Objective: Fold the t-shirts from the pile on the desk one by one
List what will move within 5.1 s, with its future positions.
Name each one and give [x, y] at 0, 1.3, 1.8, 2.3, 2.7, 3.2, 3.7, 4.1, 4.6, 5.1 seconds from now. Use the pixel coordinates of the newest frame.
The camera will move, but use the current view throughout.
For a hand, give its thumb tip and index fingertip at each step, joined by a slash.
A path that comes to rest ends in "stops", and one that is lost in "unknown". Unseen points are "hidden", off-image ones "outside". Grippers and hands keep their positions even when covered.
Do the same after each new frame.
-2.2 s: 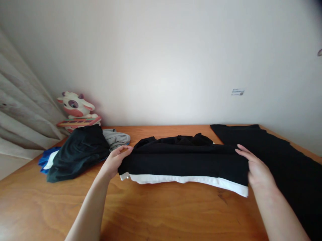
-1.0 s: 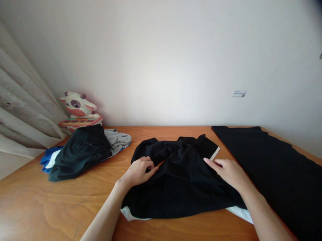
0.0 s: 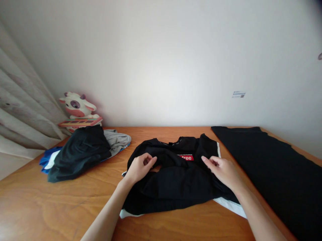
black t-shirt with red logo and white trim: [180, 177] [178, 174] [178, 174] [179, 175] [177, 173] [177, 172] [175, 170] [175, 172] [175, 176] [171, 189]
left hand: [157, 159]/[153, 165] [142, 151]/[139, 141] [127, 141]/[135, 140] [140, 150]/[142, 156] [145, 155]/[146, 150] [133, 151]/[132, 144] [143, 163]/[136, 165] [124, 143]/[119, 148] [103, 147]/[110, 152] [143, 175]/[135, 185]
right hand: [203, 158]/[211, 169] [207, 154]/[208, 162] [224, 145]/[216, 144] [227, 148]/[234, 156] [214, 158]/[214, 154] [214, 151]/[216, 146] [211, 161]/[213, 161] [248, 149]/[247, 164] [210, 160]/[213, 158] unknown

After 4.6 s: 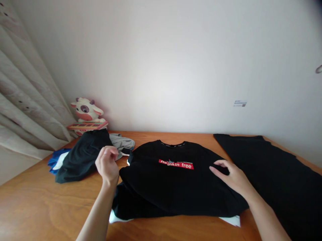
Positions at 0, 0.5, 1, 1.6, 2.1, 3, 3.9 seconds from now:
black t-shirt with red logo and white trim: [177, 182] [174, 195] [176, 192] stops
left hand: [112, 151]/[118, 156] [147, 180]/[139, 189] [156, 161]/[155, 162] [155, 150]/[156, 144] [155, 151]/[157, 149] [154, 142]/[154, 141] [162, 153]/[160, 145]

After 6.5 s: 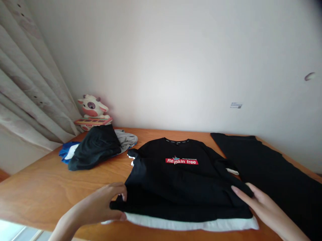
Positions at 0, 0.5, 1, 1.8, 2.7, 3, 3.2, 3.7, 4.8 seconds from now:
black t-shirt with red logo and white trim: [181, 184] [180, 187] [179, 185] [173, 182] [170, 177] [170, 178] [169, 177] [174, 180] [174, 182]
left hand: [127, 203]/[125, 197] [135, 153]/[131, 154] [134, 141]/[132, 143] [132, 153]/[128, 150] [129, 150]/[130, 150] [129, 147]/[130, 149] [139, 147]/[140, 144] [149, 157]/[146, 159] [147, 162]/[151, 157]

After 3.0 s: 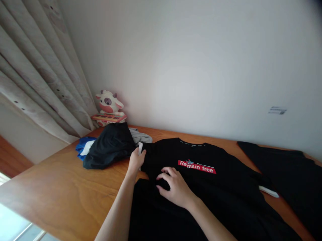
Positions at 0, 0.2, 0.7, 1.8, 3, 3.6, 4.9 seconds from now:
black t-shirt with red logo and white trim: [195, 195] [196, 196] [201, 199] [200, 201] [205, 197] [205, 194] [213, 189]
left hand: [144, 149]/[145, 151] [157, 151]/[158, 147] [169, 165]/[163, 165] [165, 169]/[169, 163] [170, 151]/[173, 148] [170, 148]/[171, 144] [139, 188]/[142, 188]
right hand: [158, 188]/[156, 180] [168, 167]/[167, 161] [181, 163]/[179, 157] [185, 164]/[188, 158] [178, 169]/[178, 167] [185, 197]/[181, 180] unknown

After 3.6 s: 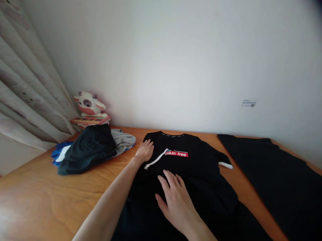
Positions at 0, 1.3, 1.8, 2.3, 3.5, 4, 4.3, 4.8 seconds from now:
black t-shirt with red logo and white trim: [179, 187] [180, 181] [176, 197] [175, 204] [175, 181] [170, 184] stops
left hand: [153, 147]/[154, 143] [102, 189]/[110, 189] [120, 202]/[116, 208] [116, 201]/[109, 203] [160, 166]/[159, 158] [156, 165]/[150, 152] [158, 167]/[155, 154] unknown

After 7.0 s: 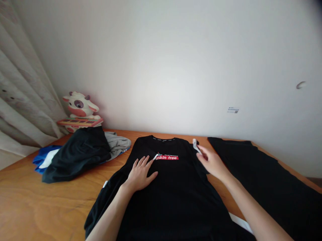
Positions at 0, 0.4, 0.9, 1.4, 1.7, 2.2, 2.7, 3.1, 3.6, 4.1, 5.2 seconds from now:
black t-shirt with red logo and white trim: [166, 189] [164, 190] [166, 190] [163, 191] [163, 192] [163, 192] [163, 191] [162, 188] [163, 185] stops
left hand: [157, 172]/[154, 160] [157, 172]/[154, 160] [173, 154]/[168, 154] [175, 158]/[175, 155] [186, 175]/[189, 169] [187, 180]/[190, 173] [187, 161]/[187, 162] [188, 146]/[184, 143] [190, 143]/[188, 141] [188, 157]/[191, 152] [189, 147]/[186, 143]
right hand: [199, 155]/[198, 148] [193, 179]/[192, 165] [201, 175]/[194, 172] [202, 175]/[197, 172] [201, 175]/[198, 174] [201, 176]/[197, 174] [201, 178]/[195, 173] [198, 176]/[192, 173] [197, 178]/[191, 172] [194, 182]/[188, 173] [194, 178]/[190, 173]

